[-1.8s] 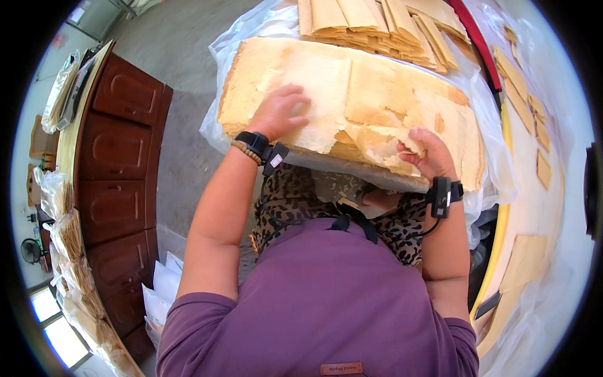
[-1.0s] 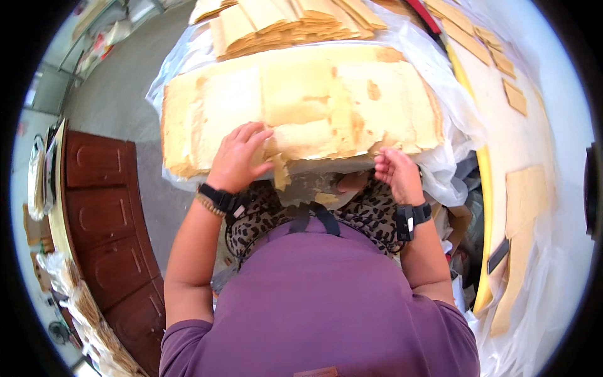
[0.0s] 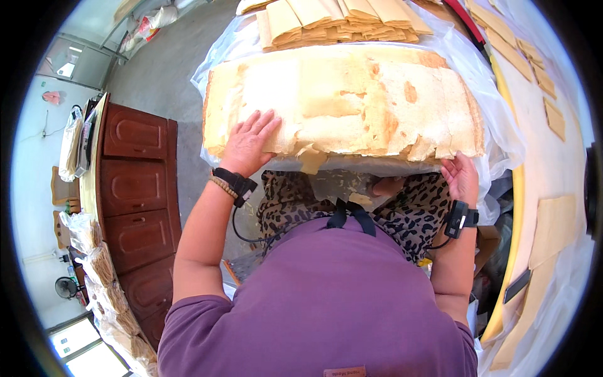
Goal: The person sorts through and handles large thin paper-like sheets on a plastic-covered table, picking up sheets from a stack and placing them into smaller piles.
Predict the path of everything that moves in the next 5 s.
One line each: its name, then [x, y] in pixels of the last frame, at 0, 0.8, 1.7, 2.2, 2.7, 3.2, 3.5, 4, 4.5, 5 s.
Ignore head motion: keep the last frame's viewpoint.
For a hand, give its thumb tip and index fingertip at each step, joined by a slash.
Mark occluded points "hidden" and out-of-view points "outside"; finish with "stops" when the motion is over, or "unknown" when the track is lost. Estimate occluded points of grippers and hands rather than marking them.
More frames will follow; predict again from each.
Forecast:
large torn pale yellow sheet: [349, 102] [353, 96] [362, 87] [359, 86] [355, 85] [352, 84] [351, 85] [352, 85] [349, 86] [355, 86]
left hand: [274, 150]/[277, 119] [253, 116]/[263, 103] [406, 90]/[408, 98] [417, 106]/[416, 110] [419, 100]/[416, 103] [418, 98]/[417, 97] [415, 103]/[413, 105] [423, 93]/[417, 97] [417, 95]/[408, 98] [416, 90]/[410, 96]
right hand: [462, 148]/[457, 152] [454, 142]/[460, 137] [410, 150]/[422, 125] [430, 112]/[435, 105] [427, 107]/[427, 106] [435, 101]/[435, 102] [440, 98]/[439, 98] [437, 95]/[438, 92] [435, 97]/[438, 99] [431, 129]/[431, 135]

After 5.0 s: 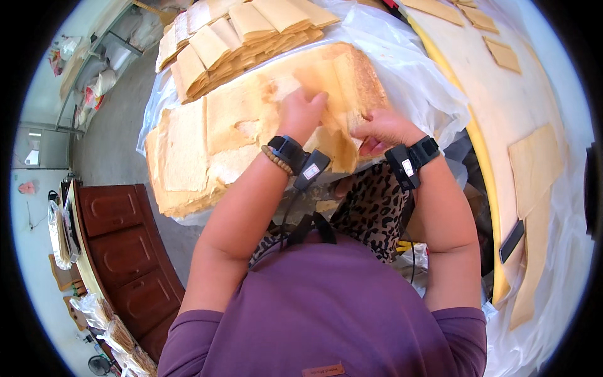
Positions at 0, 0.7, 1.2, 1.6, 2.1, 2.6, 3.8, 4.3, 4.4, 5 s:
large torn pale yellow sheet: [262, 116] [281, 111] [281, 111] [280, 119] [255, 131] [257, 128] [258, 133] [267, 130] [276, 126] [253, 132]
left hand: [325, 93]/[323, 100] [342, 131]/[347, 94] [320, 121]/[321, 114] [195, 105]/[199, 83] [142, 130]/[135, 122] [152, 106]/[165, 116] [231, 179]/[243, 184] [237, 165]/[236, 155] [237, 166]/[234, 153] [249, 173]/[251, 164]
right hand: [350, 128]/[357, 132] [364, 117]/[365, 121] [376, 108]/[372, 110] [388, 108]/[386, 108] [402, 108]/[396, 110] [399, 123]/[399, 122] [390, 138]/[384, 139] [397, 132]/[389, 128] [398, 129]/[389, 122] [366, 104]/[361, 97]

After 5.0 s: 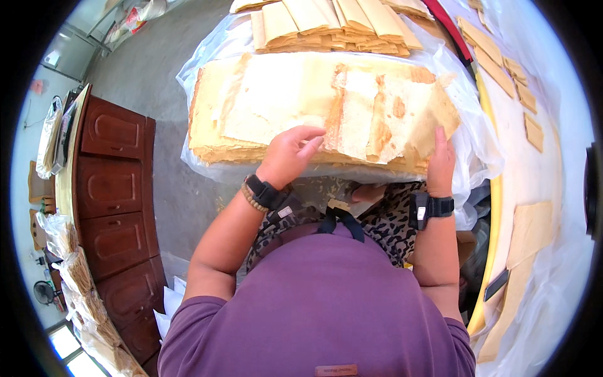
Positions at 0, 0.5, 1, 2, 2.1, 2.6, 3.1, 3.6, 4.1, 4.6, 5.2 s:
large torn pale yellow sheet: [337, 107] [344, 111] [345, 105] [325, 102] [321, 103] [310, 102] [318, 102] [351, 101] [348, 108] [355, 112] [346, 125]
left hand: [320, 142]/[322, 135] [326, 130]/[327, 118] [400, 139]/[394, 123] [307, 107]/[295, 86] [307, 107]/[296, 86] [253, 99]/[243, 88] [267, 87]/[257, 79] [371, 127]/[361, 116] [339, 117]/[338, 92] [326, 90]/[320, 102] [327, 169]/[328, 146]
right hand: [441, 128]/[432, 120] [433, 156]/[426, 156] [427, 148]/[423, 136] [354, 125]/[359, 102] [355, 127]/[361, 104] [332, 119]/[334, 96] [334, 116]/[330, 101] [373, 98]/[373, 91] [386, 97]/[403, 78] [355, 125]/[359, 102] [375, 173]/[370, 157]

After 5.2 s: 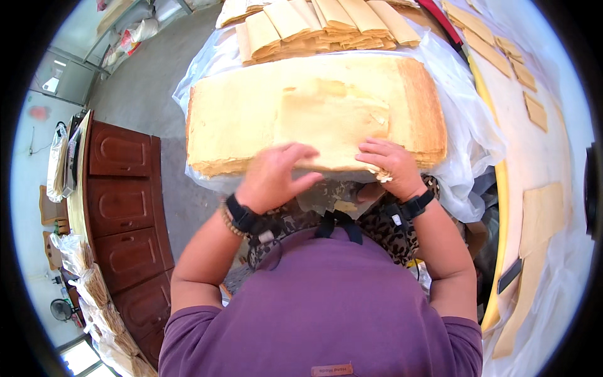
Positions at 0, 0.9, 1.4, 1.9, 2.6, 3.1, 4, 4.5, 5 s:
large torn pale yellow sheet: [334, 127] [340, 131] [343, 135] [340, 133] [334, 137] [334, 135] [335, 131] [337, 119] [339, 116]
small pale sheet scrap: hidden hidden hidden [332, 82] [342, 116] [342, 116] [342, 116] hidden hidden
left hand: [318, 174]/[317, 150] [336, 95]/[334, 77] [354, 94]/[351, 93] [332, 81]/[322, 78] [322, 103]/[322, 85] [318, 93]/[311, 92] [293, 172]/[302, 139] [292, 106]/[286, 115] [291, 99]/[284, 109]
right hand: [370, 172]/[363, 156] [381, 175]/[364, 161] [374, 188]/[364, 162] [383, 176]/[366, 163] [381, 185]/[364, 162] unknown

